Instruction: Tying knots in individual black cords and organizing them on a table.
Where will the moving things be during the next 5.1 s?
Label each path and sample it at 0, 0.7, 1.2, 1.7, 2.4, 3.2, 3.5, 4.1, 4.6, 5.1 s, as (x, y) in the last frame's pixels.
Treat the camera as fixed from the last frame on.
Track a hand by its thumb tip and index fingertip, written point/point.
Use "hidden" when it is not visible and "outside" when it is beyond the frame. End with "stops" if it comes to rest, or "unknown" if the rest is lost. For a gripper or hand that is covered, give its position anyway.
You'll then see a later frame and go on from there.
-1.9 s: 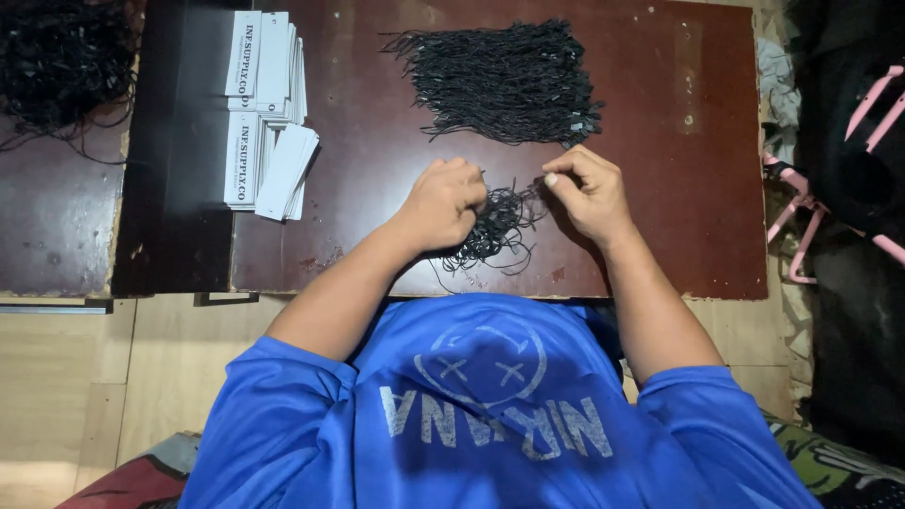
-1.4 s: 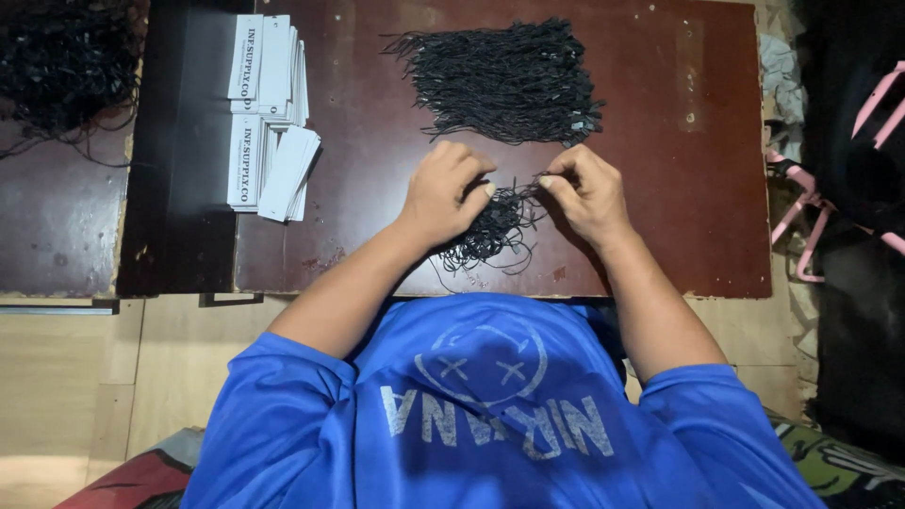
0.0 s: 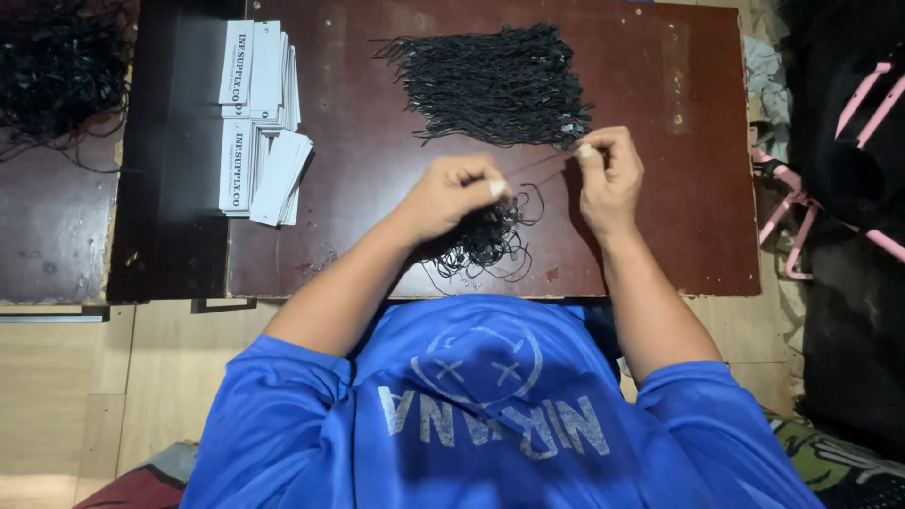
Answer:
single black cord: (540, 165) (540, 170) (533, 178) (541, 160) (494, 154) (499, 147) (504, 149) hidden hidden hidden
left hand: (506, 189)/(509, 194) (473, 168)/(477, 178) (496, 192)/(497, 184) (508, 164)/(512, 165) (415, 136)/(419, 130) (440, 153)/(439, 142) (481, 177)/(474, 157) (477, 203)/(468, 189) (479, 186)/(483, 172) (492, 191)/(491, 178)
right hand: (588, 143)/(584, 144) (621, 138)/(618, 139) (570, 156)/(570, 154) (590, 147)/(588, 146) (580, 151)/(573, 143) (575, 158)/(564, 148) (540, 174)/(536, 162) (510, 205)/(528, 202) (515, 199)/(518, 191) (489, 209)/(501, 201)

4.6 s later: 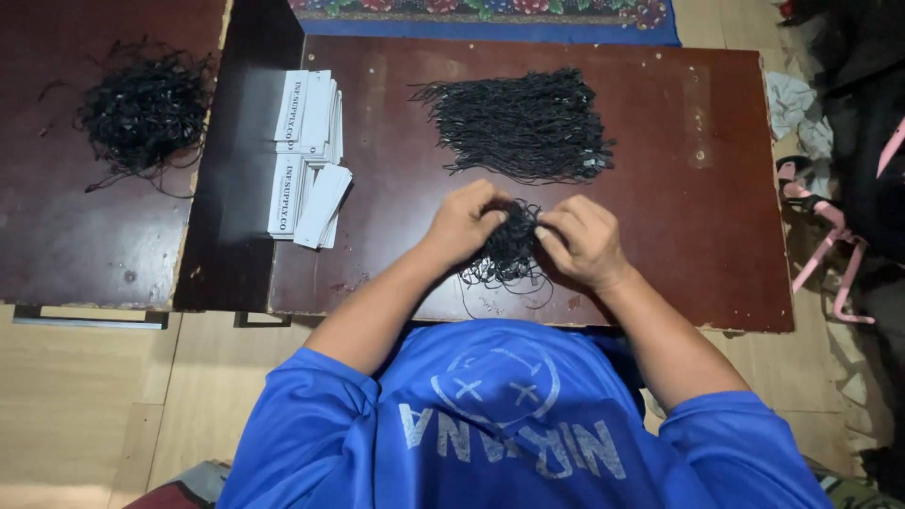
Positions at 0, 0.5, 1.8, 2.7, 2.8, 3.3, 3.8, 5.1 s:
single black cord: hidden (520, 218) (522, 218) (547, 210) (541, 205) (552, 201) (531, 198) (523, 190)
left hand: (504, 215)/(508, 203) (516, 220)/(516, 208) (521, 224)/(521, 211) (515, 224)/(516, 222) (507, 219)/(508, 217) (507, 235)/(514, 228) (497, 198)/(493, 197) (461, 193)/(463, 195)
right hand: (538, 228)/(541, 220) (512, 236)/(525, 229) (519, 226)/(525, 223) (584, 194)/(586, 191) (578, 196)/(584, 194) (605, 180)/(602, 177) (576, 198)/(569, 189) (604, 196)/(592, 191)

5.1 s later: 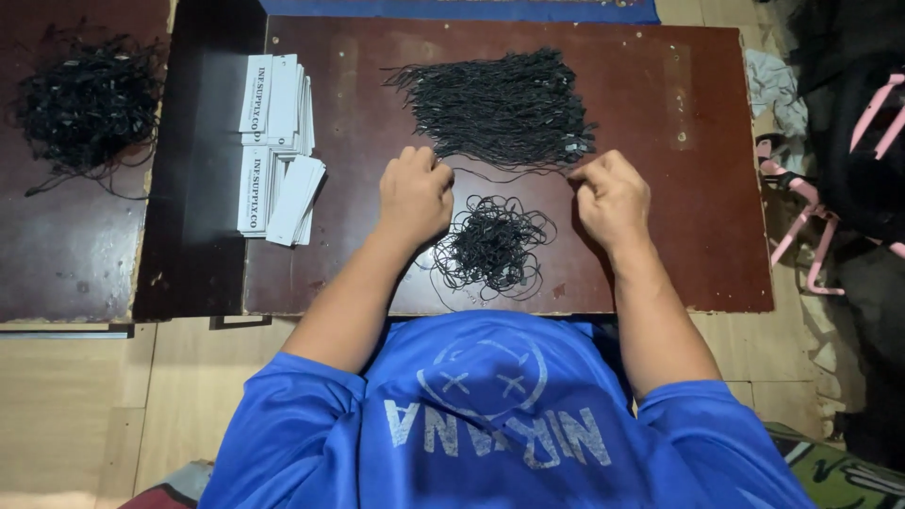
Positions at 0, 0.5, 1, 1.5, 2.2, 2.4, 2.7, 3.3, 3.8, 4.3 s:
small tangled bunch of black cords: (493, 243) (493, 243) (493, 243) (492, 243) (499, 231) (495, 222) (501, 230) (495, 232) (503, 254) (498, 255)
single black cord: hidden hidden hidden hidden hidden hidden (517, 213) (537, 198) (522, 205) (542, 210)
left hand: (442, 182)/(444, 185) (493, 210)/(486, 198) (461, 180)/(461, 177) (484, 220)/(477, 214) (495, 245)/(488, 217) (487, 212)/(482, 208) (514, 267)/(512, 205) (472, 296)/(501, 225) (493, 246)/(461, 204) (539, 237)/(544, 222)
right hand: (588, 182)/(576, 177) (563, 191)/(547, 188) (558, 189)/(548, 183) (514, 225)/(522, 225) (496, 270)/(519, 259) (508, 237)/(512, 238) (527, 215)/(522, 216) (560, 183)/(553, 177) (531, 195)/(532, 201) (549, 190)/(547, 189)

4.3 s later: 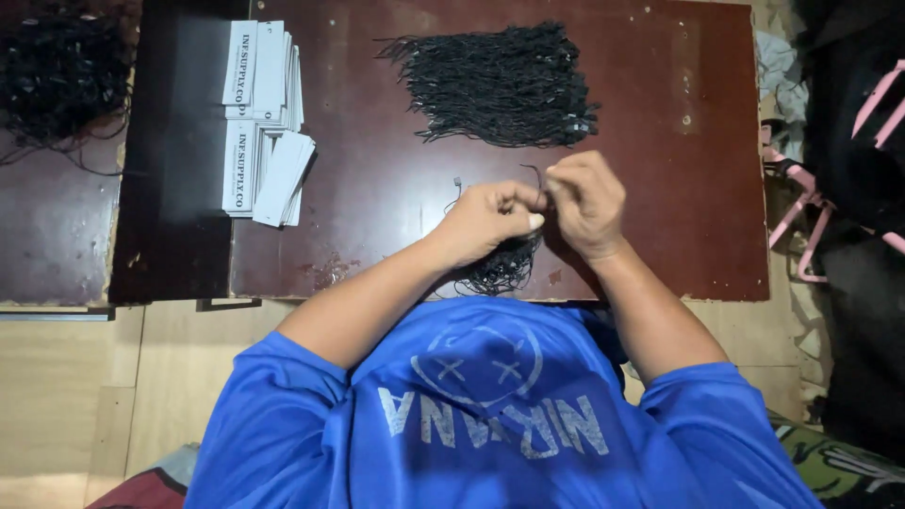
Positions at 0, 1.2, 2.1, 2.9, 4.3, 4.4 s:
single black cord: (542, 194) (513, 158) (505, 146) hidden hidden hidden
left hand: (538, 223)/(543, 207) (454, 165)/(451, 165) (443, 160)/(439, 164) (475, 213)/(467, 203) (526, 226)/(521, 168) (531, 224)/(521, 206)
right hand: (550, 173)/(548, 172) (577, 153)/(577, 150) (584, 166)/(572, 165) (535, 185)/(528, 183) (533, 199)/(533, 183) (530, 197)/(532, 185)

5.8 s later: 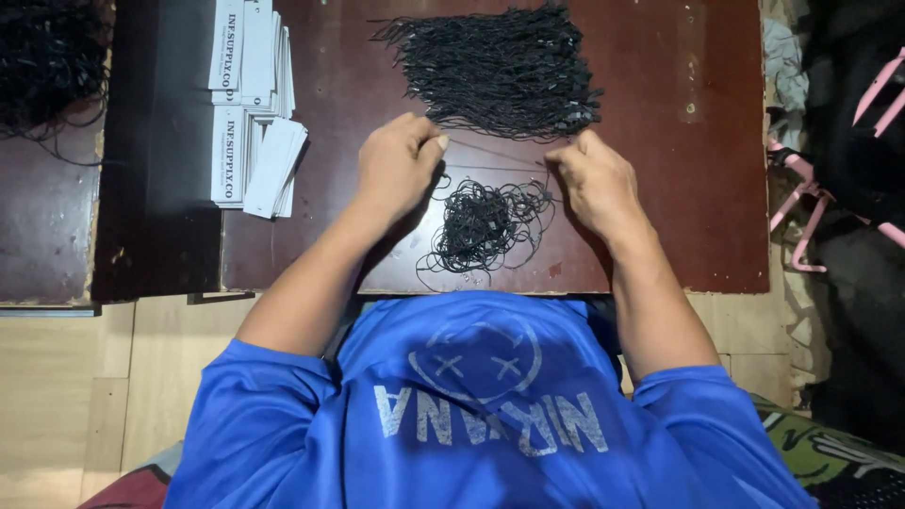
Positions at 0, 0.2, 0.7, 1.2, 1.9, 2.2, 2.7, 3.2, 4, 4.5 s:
single black cord: (495, 153) (475, 177) (504, 155) (503, 148) (500, 140) hidden hidden hidden hidden hidden
left hand: (442, 140)/(439, 143) (434, 143)/(435, 143) (436, 151)/(430, 147) (425, 155)/(427, 159) (464, 174)/(457, 166) (487, 232)/(475, 196) (469, 191)/(461, 188) (523, 197)/(527, 164) (513, 179)/(518, 181) (517, 194)/(516, 193)
right hand: (562, 163)/(553, 159) (549, 175)/(530, 176) (577, 152)/(569, 144) (596, 153)/(580, 158) (562, 171)/(552, 165) (527, 212)/(529, 204) (545, 177)/(534, 171) (534, 183)/(530, 180) (550, 173)/(547, 167) (549, 170)/(544, 169)

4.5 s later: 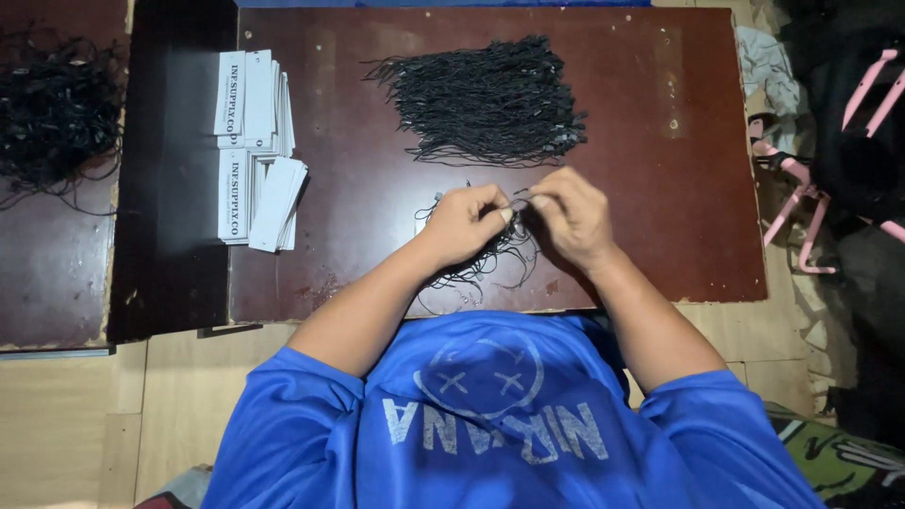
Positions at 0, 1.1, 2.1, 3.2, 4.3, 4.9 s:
small tangled bunch of black cords: (482, 243) (481, 249) (476, 264) stops
single black cord: (518, 197) (495, 204) (490, 174) (496, 164) (490, 164) hidden
left hand: (507, 216)/(507, 215) (483, 200)/(483, 200) (400, 159)/(400, 158) (447, 176)/(461, 169) (443, 188)/(426, 177) (492, 216)/(492, 205)
right hand: (536, 192)/(531, 191) (517, 213)/(519, 219) (579, 166)/(570, 165) (549, 181)/(536, 175) (528, 194)/(520, 196) (503, 224)/(500, 213)

